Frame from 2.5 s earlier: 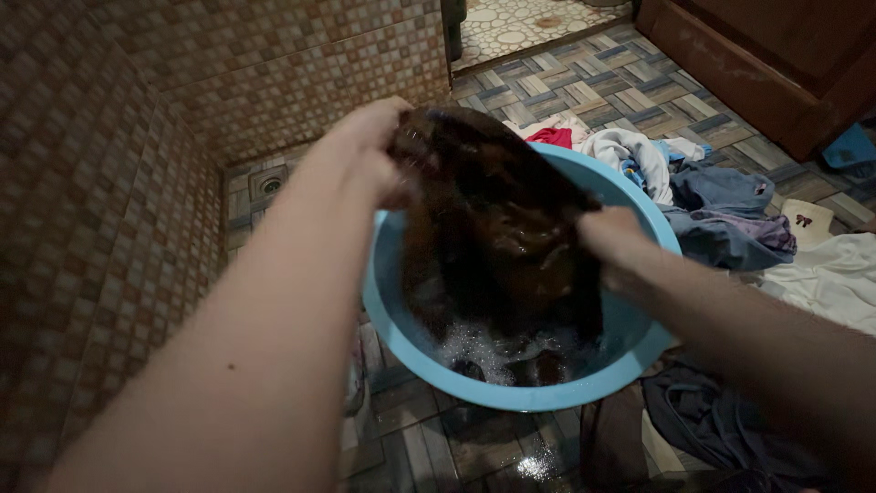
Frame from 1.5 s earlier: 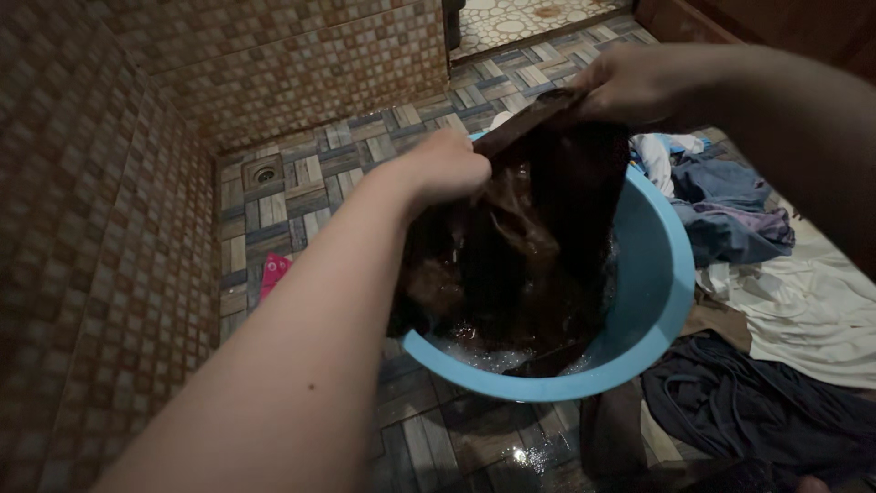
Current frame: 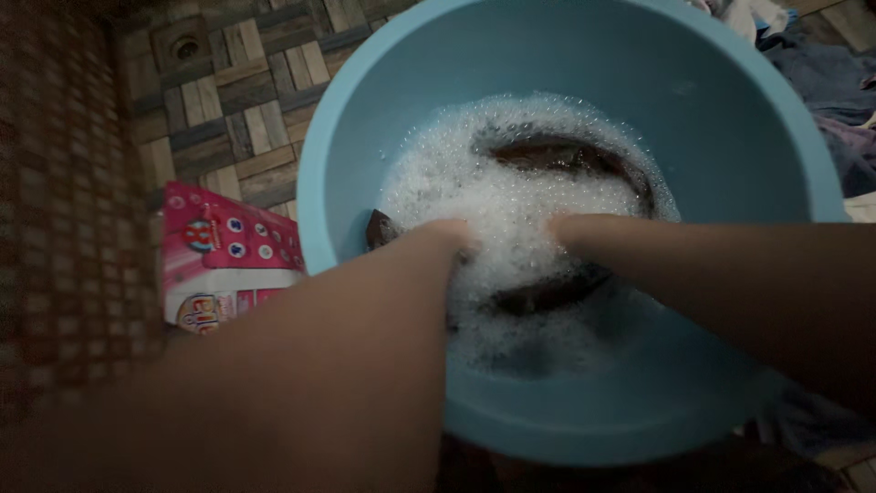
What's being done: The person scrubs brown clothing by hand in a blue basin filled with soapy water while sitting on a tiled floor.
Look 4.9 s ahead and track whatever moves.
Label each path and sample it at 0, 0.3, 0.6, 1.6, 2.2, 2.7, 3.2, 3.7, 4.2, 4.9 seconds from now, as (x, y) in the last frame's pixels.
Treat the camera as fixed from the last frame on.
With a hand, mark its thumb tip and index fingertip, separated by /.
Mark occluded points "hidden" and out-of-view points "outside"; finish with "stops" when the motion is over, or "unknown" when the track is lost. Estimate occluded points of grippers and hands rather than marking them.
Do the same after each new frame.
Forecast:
wet dark brown garment: (541, 219) (533, 225) (552, 228) (548, 252) (550, 222) (489, 185) (634, 93) (505, 177) (539, 137) (525, 232)
left hand: (461, 243)/(456, 238) (463, 218)/(461, 204) (468, 169)/(473, 137) (506, 87)/(530, 99) (489, 66)/(526, 66) outside (608, 178)/outside (420, 33)/(445, 48) outside/(418, 9) (484, 245)/(472, 223)
right hand: (549, 254)/(552, 241) (562, 219)/(561, 207) (647, 127)/(650, 156) (498, 89)/(534, 123) (564, 30)/(563, 113) (578, 168)/(565, 174) outside (608, 155)/(573, 51) (670, 44)/(645, 48) (499, 206)/(556, 176)

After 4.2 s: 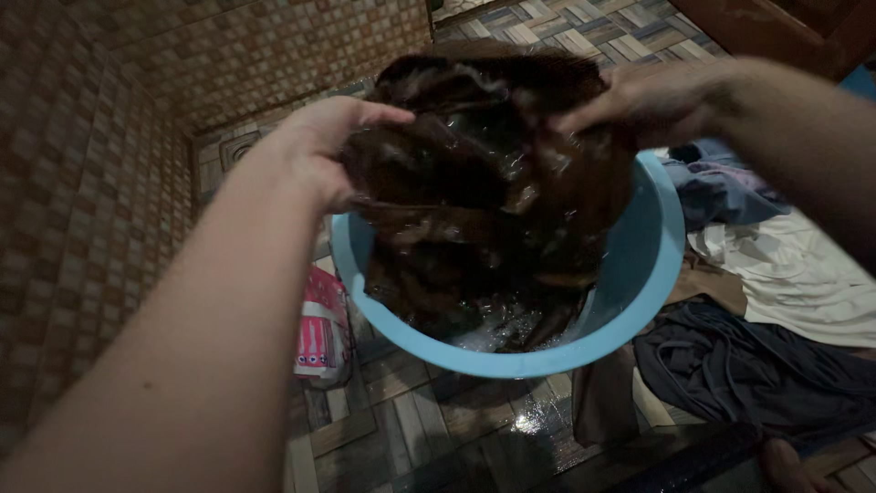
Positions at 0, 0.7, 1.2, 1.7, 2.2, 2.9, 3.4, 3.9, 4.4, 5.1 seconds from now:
wet dark brown garment: (490, 192) (507, 271) (518, 282) (543, 274) (535, 267) (500, 289) (487, 311) (486, 307) (489, 253) (495, 257)
left hand: (394, 112)/(405, 122) (474, 283)/(465, 268) (486, 307)/(470, 295) (489, 284)/(467, 277) (482, 242)/(469, 243) (454, 232)/(440, 225) (476, 248)/(460, 248) (471, 253)/(458, 253) (477, 199)/(459, 189) (577, 331)/(545, 313)
right hand: (564, 131)/(559, 133) (481, 249)/(528, 226) (509, 289)/(514, 293) (533, 302)/(540, 296) (535, 252)/(556, 235) (540, 295)/(531, 266) (556, 303)/(522, 265) (547, 320)/(540, 314) (522, 299)/(537, 211) (494, 166)/(498, 159)

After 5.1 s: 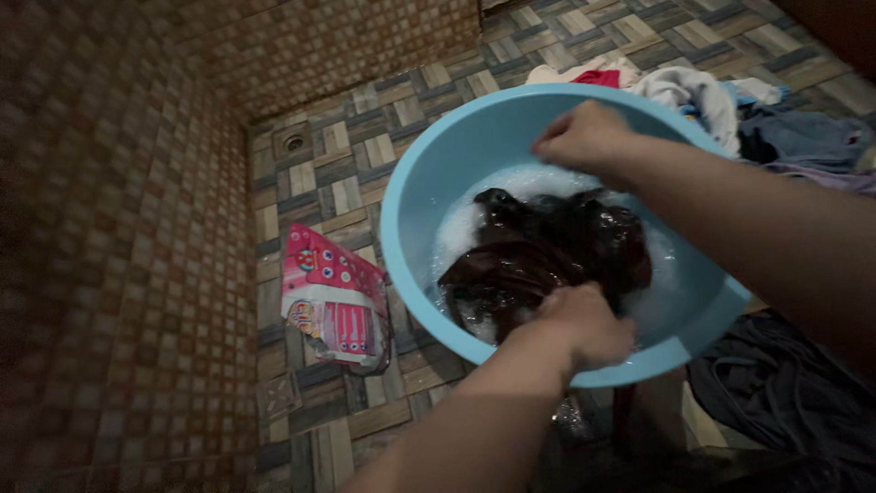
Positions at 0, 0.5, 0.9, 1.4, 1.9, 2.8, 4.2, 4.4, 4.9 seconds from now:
wet dark brown garment: (541, 253) (538, 264) (550, 251) (572, 239) (586, 256) (546, 253) (616, 251) (549, 287) (579, 289)
left hand: (628, 335)/(592, 314) (625, 362)/(603, 349) (587, 324)/(557, 333) (549, 250)/(449, 252) (512, 276)/(495, 256) (544, 356)/(489, 332) (534, 243)/(509, 239) (536, 239)/(512, 233) (537, 245)/(516, 235)
right hand: (543, 160)/(546, 151) (529, 249)/(555, 239) (610, 247)/(622, 238) (608, 186)/(595, 172) (567, 253)/(539, 176) (504, 274)/(528, 282) (578, 240)/(606, 204) (525, 241)/(521, 232) (554, 345)/(547, 302)

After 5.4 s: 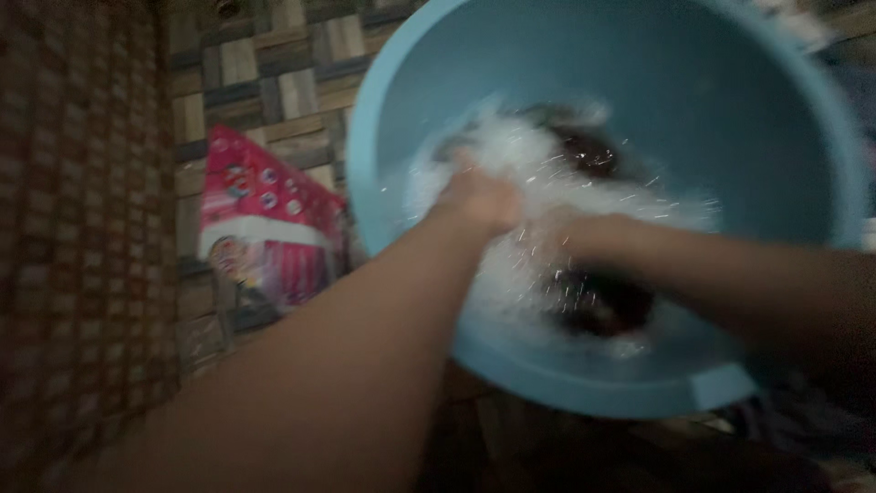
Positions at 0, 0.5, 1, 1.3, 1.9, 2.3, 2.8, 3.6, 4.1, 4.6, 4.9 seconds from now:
wet dark brown garment: (589, 246) (593, 263) (571, 233) (636, 154) (614, 116) (585, 230) (556, 235) (540, 189) (498, 194) (546, 210) (586, 209)
left hand: (526, 199)/(505, 177) (503, 210)/(489, 192) (564, 149)/(504, 115) (610, 284)/(538, 110) (455, 169)/(443, 153) (565, 343)/(526, 206) (487, 285)/(486, 269) (481, 196)/(489, 187) (447, 157)/(467, 140) (505, 217)/(516, 159) (467, 292)/(510, 176)
right hand: (537, 284)/(542, 269) (517, 164)/(534, 134) (569, 159)/(586, 127) (675, 90)/(677, 23) outside (578, 258)/(569, 199) (537, 276)/(539, 238) outside/(646, 70) (568, 307)/(585, 240) (619, 202)/(626, 188) (702, 121)/(687, 113)

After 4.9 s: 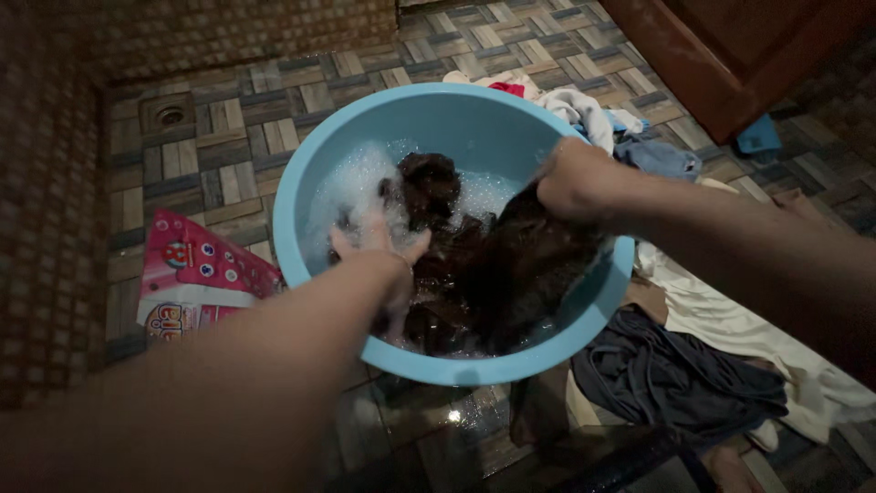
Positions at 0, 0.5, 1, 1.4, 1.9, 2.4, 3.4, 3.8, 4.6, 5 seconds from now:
wet dark brown garment: (486, 260) (484, 259) (516, 217) (479, 231) (507, 222) (503, 193) (483, 271) (483, 264) (471, 269) (486, 237)
left hand: (394, 342)/(425, 240) (507, 309)/(451, 230) (492, 322)/(444, 286) (468, 276)/(468, 272) (470, 253)/(448, 219) (458, 173)/(398, 211) (442, 289)/(429, 298) (436, 245)/(442, 252) (446, 175)/(470, 178) (395, 131)/(406, 150)
right hand: (554, 188)/(548, 183) (521, 178)/(517, 183) (499, 134)/(494, 153) (478, 83)/(481, 109) (514, 158)/(513, 164) (581, 64)/(584, 69) (481, 275)/(490, 271) (445, 166)/(473, 186) (459, 176)/(469, 191) (527, 143)/(545, 155)

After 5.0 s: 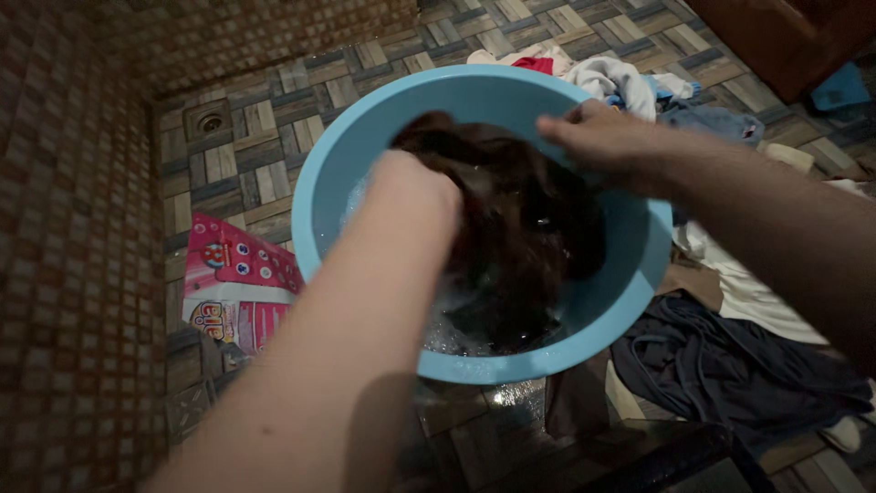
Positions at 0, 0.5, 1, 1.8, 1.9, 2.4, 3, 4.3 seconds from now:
wet dark brown garment: (506, 226) (493, 205) (523, 155) (462, 211) (457, 223) (448, 231) (462, 230) (497, 232)
left hand: (406, 121)/(421, 139) (355, 29)/(357, 88) (410, 132)/(419, 161) (457, 244)/(451, 250) (463, 241)/(456, 244) (469, 269)/(462, 267) (436, 241)/(438, 238) (445, 159)/(488, 147)
right hand: (546, 123)/(569, 135) (461, 245)/(494, 202) (547, 89)/(543, 80) (508, 263)/(509, 239) (512, 266)/(515, 261) (532, 276)/(534, 271) (538, 212)/(532, 212) (463, 120)/(491, 135)

